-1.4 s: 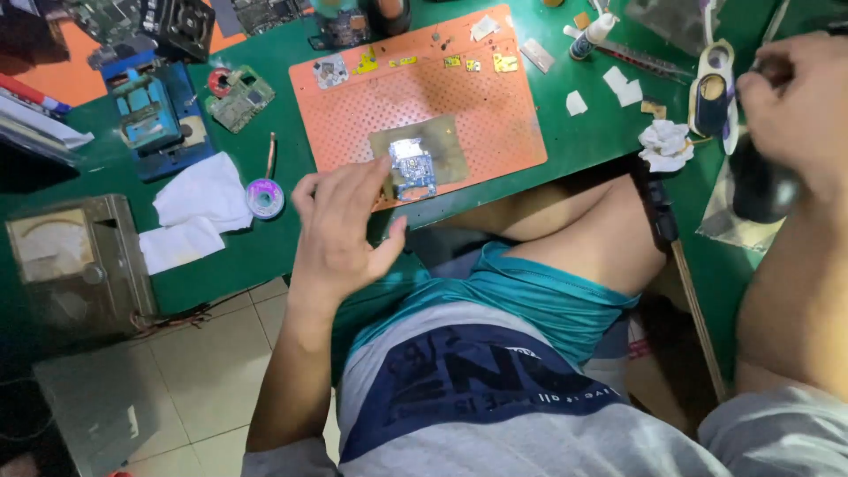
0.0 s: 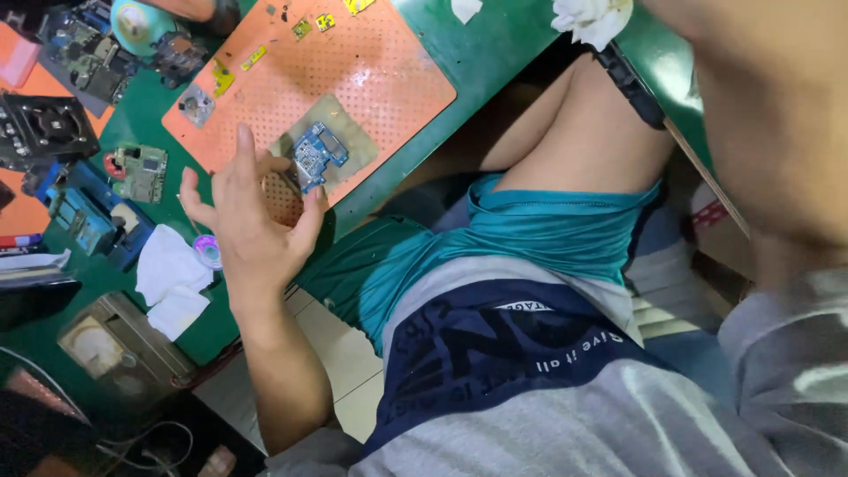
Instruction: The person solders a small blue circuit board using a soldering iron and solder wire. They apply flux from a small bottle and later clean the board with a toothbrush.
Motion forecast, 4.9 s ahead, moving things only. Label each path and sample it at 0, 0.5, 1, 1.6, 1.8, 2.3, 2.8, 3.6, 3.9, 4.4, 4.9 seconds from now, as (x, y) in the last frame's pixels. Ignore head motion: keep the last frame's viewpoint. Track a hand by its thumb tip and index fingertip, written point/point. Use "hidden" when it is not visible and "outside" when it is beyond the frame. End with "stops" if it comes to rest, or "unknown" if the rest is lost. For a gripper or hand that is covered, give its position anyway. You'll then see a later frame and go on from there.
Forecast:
small blue circuit board: (318, 155) (288, 169) (264, 196) stops
purple and white toothbrush: hidden hidden hidden (356, 206) (336, 195) (347, 205) (355, 222) (342, 189) (345, 190) (340, 183) (366, 207)
left hand: (315, 187)/(243, 134) (302, 199)/(205, 172) (297, 213)/(186, 201) (307, 212)/(201, 201) (308, 211)/(219, 200) (304, 211)/(216, 204) (309, 210)/(205, 202) (295, 219)/(225, 205) (301, 214)/(219, 199) stops

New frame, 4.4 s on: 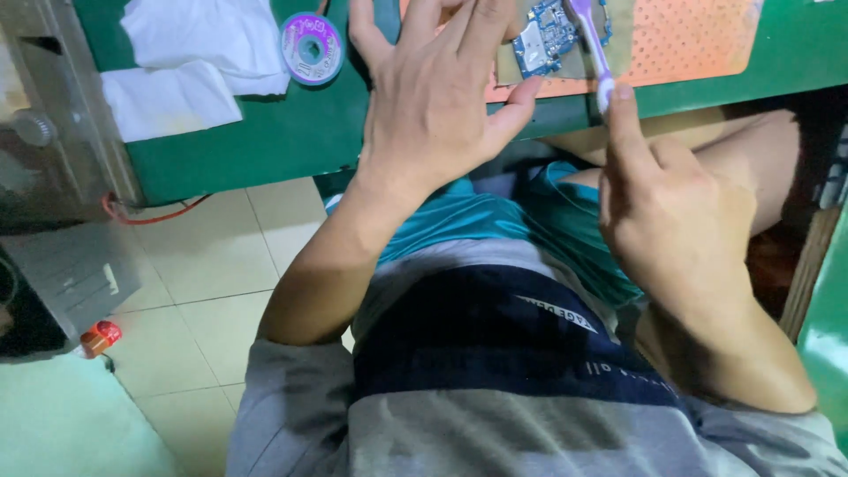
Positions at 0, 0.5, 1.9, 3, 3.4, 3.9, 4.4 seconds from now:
purple and white toothbrush: (603, 74) (595, 123) (586, 131) (585, 97) (597, 94) (601, 111) (614, 62)
left hand: (537, 79)/outside (543, 80)/outside (534, 79)/(510, 32) (537, 84)/(513, 8) (536, 78)/(515, 0) (543, 77)/outside (546, 76)/outside
right hand: (621, 178)/(626, 99) (607, 214)/(608, 143) (603, 212)/(601, 144) (616, 182)/(609, 112) (618, 186)/(613, 111) (630, 196)/(629, 113) (624, 165)/(635, 80)

